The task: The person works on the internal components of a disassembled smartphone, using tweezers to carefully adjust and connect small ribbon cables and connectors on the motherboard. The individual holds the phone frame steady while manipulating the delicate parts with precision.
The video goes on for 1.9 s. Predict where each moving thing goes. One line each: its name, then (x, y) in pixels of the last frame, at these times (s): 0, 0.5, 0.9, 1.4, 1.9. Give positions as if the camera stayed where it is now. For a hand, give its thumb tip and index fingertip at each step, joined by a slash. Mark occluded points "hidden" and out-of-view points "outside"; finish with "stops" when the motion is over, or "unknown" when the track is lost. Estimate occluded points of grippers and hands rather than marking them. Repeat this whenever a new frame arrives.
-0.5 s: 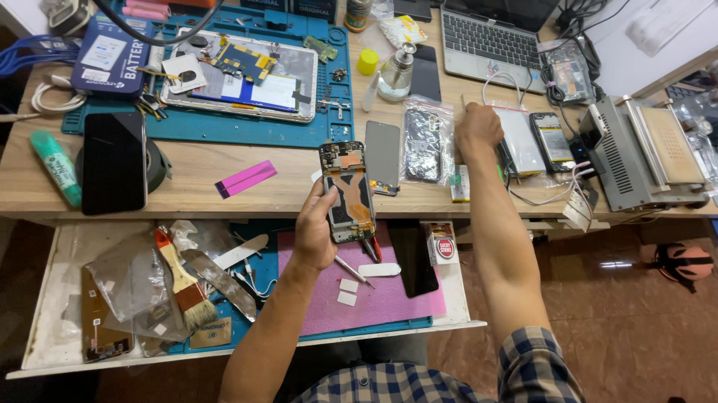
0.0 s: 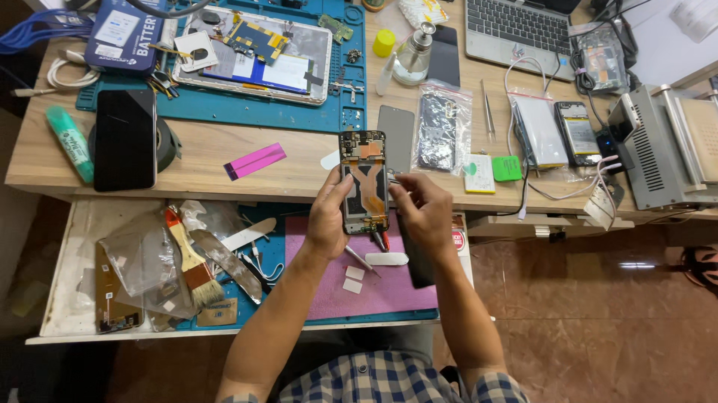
disassembled smartphone frame with orange ribbon cables: (363, 182) (374, 190) stops
left hand: (345, 177)/(356, 156) (374, 192)/(377, 177) (365, 177)/(387, 185) (365, 179)/(383, 184) (361, 181)/(373, 164)
right hand: (392, 186)/(396, 178) (389, 202)/(395, 188) (399, 196)/(397, 185) stops

